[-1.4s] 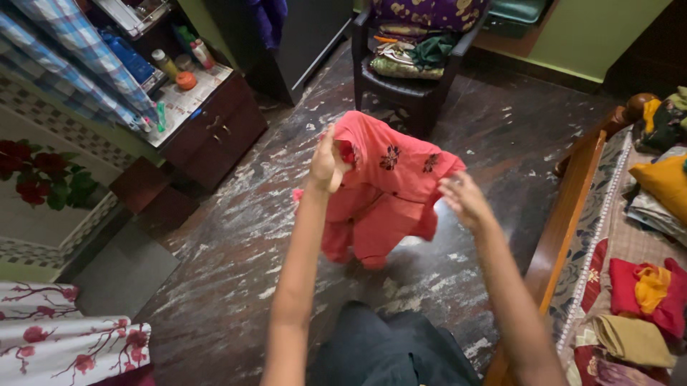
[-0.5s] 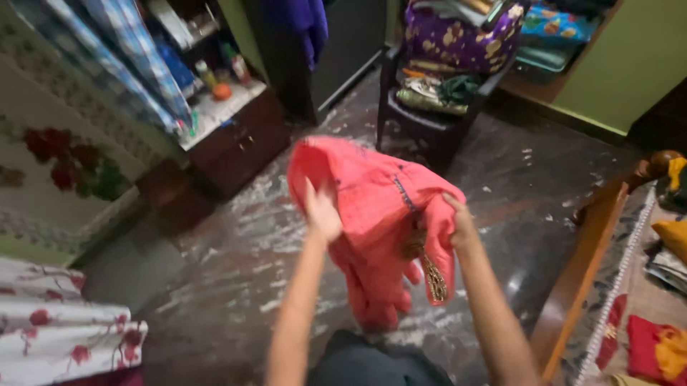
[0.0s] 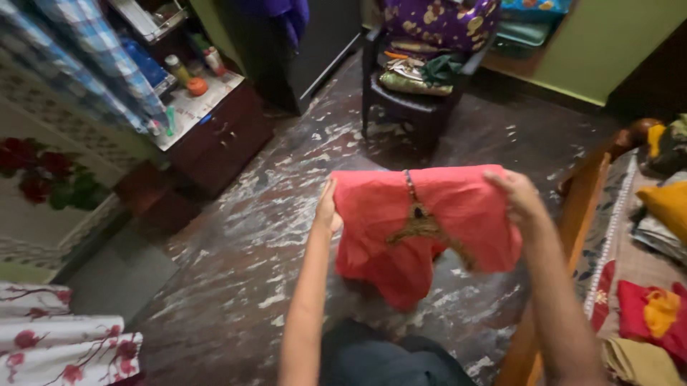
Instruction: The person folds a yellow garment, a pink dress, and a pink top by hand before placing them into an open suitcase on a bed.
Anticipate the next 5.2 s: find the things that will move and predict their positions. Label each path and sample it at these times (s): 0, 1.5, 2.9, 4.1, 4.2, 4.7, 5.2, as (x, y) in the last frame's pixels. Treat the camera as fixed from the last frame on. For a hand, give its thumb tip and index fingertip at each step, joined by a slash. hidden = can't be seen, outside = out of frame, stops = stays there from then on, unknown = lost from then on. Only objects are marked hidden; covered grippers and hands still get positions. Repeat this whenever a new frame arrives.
coral pink dress with gold neckline: (413, 223) (410, 223) (444, 175) (484, 148) (482, 157) (404, 159) (368, 195)
left hand: (338, 182)/(341, 175) (351, 187)/(351, 158) (360, 87)/(375, 71) (393, 77)/(411, 58) (415, 92)/(437, 79) (378, 151)/(380, 144) (345, 130)/(351, 137)
right hand: (491, 173)/(483, 172) (512, 186)/(511, 173) (583, 82)/(582, 63) (616, 47)/(603, 41) (600, 71)/(584, 70) (466, 136)/(450, 139) (436, 164)/(426, 167)

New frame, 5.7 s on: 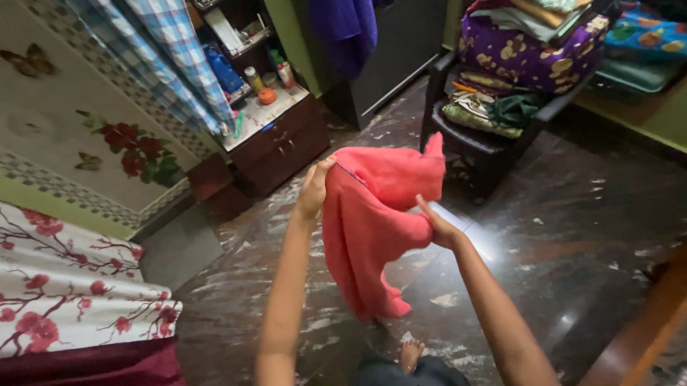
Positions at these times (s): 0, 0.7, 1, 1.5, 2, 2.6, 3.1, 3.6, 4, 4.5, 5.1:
coral pink dress with gold neckline: (367, 220) (378, 228) (402, 214) (427, 233) (437, 208) (448, 238) (444, 258) (478, 291) (478, 277) (489, 275) (483, 272)
left hand: (328, 160)/(344, 162) (337, 159)/(347, 168) (329, 162)/(340, 169) (366, 164)/(370, 169) (371, 143)/(371, 127) (398, 155)/(400, 141) (402, 154)/(403, 155) (504, 204)/(509, 203) (483, 202)/(499, 193) (479, 223)/(461, 210) (481, 205)/(478, 200)
right hand: (419, 199)/(402, 216) (435, 225)/(429, 220) (482, 182)/(500, 159) (497, 215)/(498, 207) (532, 186)/(540, 154) (549, 221)/(540, 202) (540, 257)/(539, 256) (534, 225)/(510, 217) (522, 218)/(515, 216) (536, 229)/(526, 226) (540, 233)/(535, 234)

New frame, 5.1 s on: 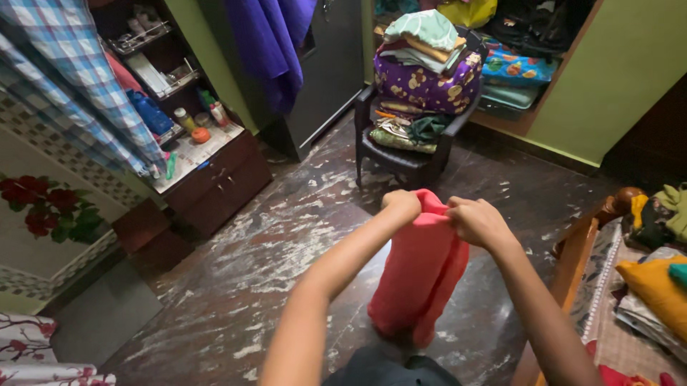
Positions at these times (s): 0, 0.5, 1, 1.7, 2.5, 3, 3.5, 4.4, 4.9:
coral pink dress with gold neckline: (421, 268) (447, 273) (465, 274) (452, 271) (440, 285) (461, 303) (474, 306) (462, 292) (479, 295)
left hand: (410, 210)/(408, 207) (407, 228)/(430, 226) (426, 244)/(418, 228) (416, 237)/(418, 231) (413, 247)/(413, 211) (434, 251)/(452, 227) (460, 233)/(473, 219) (440, 240)/(464, 242) (433, 249)/(446, 246)
right hand: (456, 222)/(452, 224) (471, 226)/(462, 225) (497, 233)/(490, 229) (478, 230)/(475, 229) (471, 234)/(465, 229) (478, 246)/(470, 241) (496, 257)/(514, 232) (490, 235)/(491, 228) (499, 241)/(498, 235)

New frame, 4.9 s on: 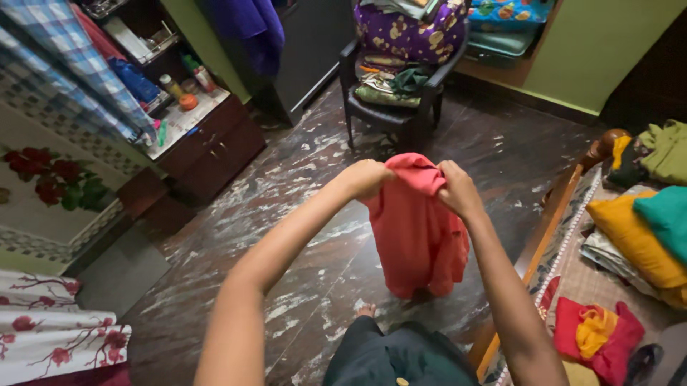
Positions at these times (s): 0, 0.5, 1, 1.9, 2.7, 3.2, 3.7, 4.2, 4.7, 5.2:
coral pink dress with gold neckline: (418, 228) (400, 234) (394, 213) (402, 195) (422, 184) (427, 194) (414, 196) (443, 177) outside outside
left hand: (378, 187)/(391, 185) (421, 167)/(411, 162) (404, 142)/(392, 131) (392, 108)/(379, 113) (374, 160)/(387, 126) (367, 150)/(386, 123) (417, 121)/(410, 90) (466, 102)/(461, 53) (550, 137)/(583, 66) (544, 227)/(573, 202)
right hand: (439, 178)/(439, 172) (411, 181)/(423, 175) (407, 199)/(420, 172) (397, 222)/(411, 206) (494, 175)/(499, 173) (493, 196)/(497, 179) (433, 212)/(434, 198) (408, 206)/(453, 199) outside outside

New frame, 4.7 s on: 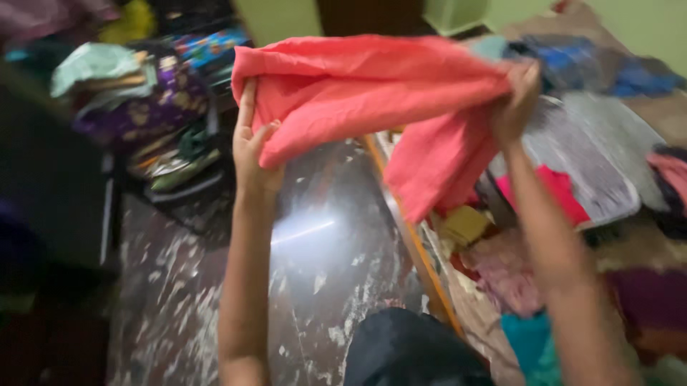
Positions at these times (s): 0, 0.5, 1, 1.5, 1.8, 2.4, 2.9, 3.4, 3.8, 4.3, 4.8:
coral pink dress with gold neckline: (397, 96) (491, 165) (472, 206) (470, 211) (472, 210) (474, 207) (480, 208) (485, 205) (491, 206) (497, 222) (492, 225)
left hand: (279, 126)/(252, 73) (354, 169)/(352, 141) (344, 216)/(349, 192) (348, 233)/(360, 214) (345, 241)/(363, 228) (347, 239)/(362, 233) (349, 239)/(363, 231) (360, 229)/(370, 219) (376, 221)/(382, 196) (414, 244)/(421, 220) (429, 243)/(416, 230)
right hand: (512, 74)/(501, 74) (510, 182)/(514, 167) (460, 243)/(459, 227) (387, 215)/(396, 175) (379, 226)/(375, 202) (387, 235)/(387, 204) (394, 229)/(390, 219) (387, 243)/(395, 223) (402, 243)/(409, 235) (453, 245)/(456, 240) (493, 236)/(513, 242)

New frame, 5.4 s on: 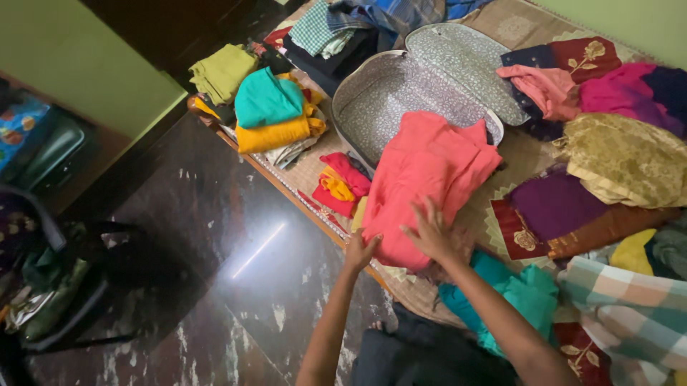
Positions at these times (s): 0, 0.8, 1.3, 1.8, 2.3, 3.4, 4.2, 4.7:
coral pink dress with gold neckline: (423, 184) (430, 196) (425, 202) (419, 196) (423, 194) (421, 206) (420, 185) (411, 195)
left hand: (381, 236)/(370, 228) (399, 257)/(387, 245) (392, 256)/(381, 251) (386, 246)/(368, 232) (394, 272)/(378, 244) (390, 258)/(394, 254) (391, 195)/(379, 191) (345, 234)/(372, 226)
right hand: (403, 229)/(413, 202) (406, 279)/(425, 241) (410, 249)/(414, 223) (406, 232)/(404, 227) (411, 226)/(414, 202) (407, 240)/(403, 240) (415, 233)/(420, 230) (416, 235)/(414, 239)

